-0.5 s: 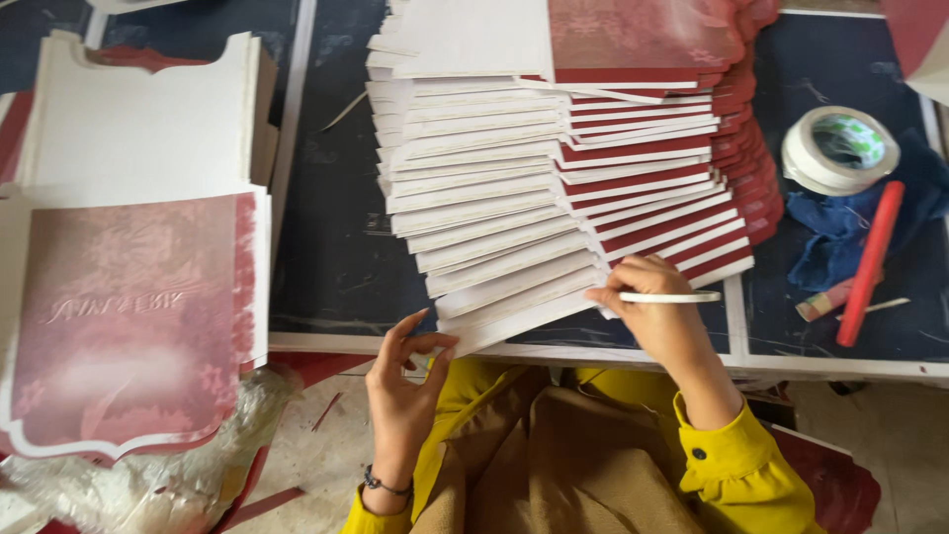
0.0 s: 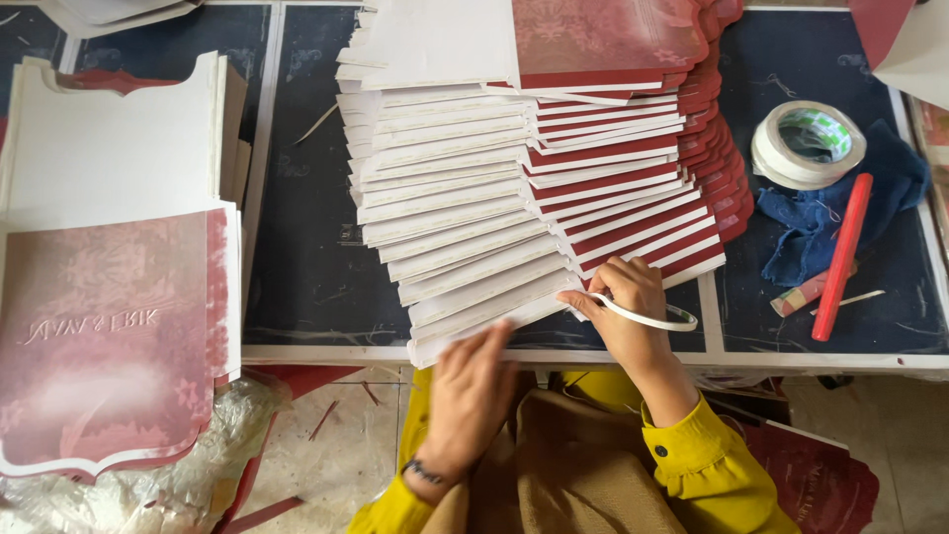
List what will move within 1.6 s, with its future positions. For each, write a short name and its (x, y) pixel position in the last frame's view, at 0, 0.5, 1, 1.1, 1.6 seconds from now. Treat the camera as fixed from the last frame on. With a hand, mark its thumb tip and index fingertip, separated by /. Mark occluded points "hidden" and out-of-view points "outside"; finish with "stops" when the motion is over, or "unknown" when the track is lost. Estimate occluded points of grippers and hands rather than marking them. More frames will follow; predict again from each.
thin white tape roll: (647, 314) (662, 340) (662, 330) (661, 332) (669, 337)
left hand: (517, 360)/(506, 324) (551, 382)/(557, 338) (565, 345)/(549, 290) (578, 343)/(556, 279) (568, 345)/(555, 284)
right hand: (558, 299)/(596, 298) (606, 304)/(607, 301) (596, 282)/(590, 268) (601, 275)/(600, 259) (613, 281)/(608, 311)

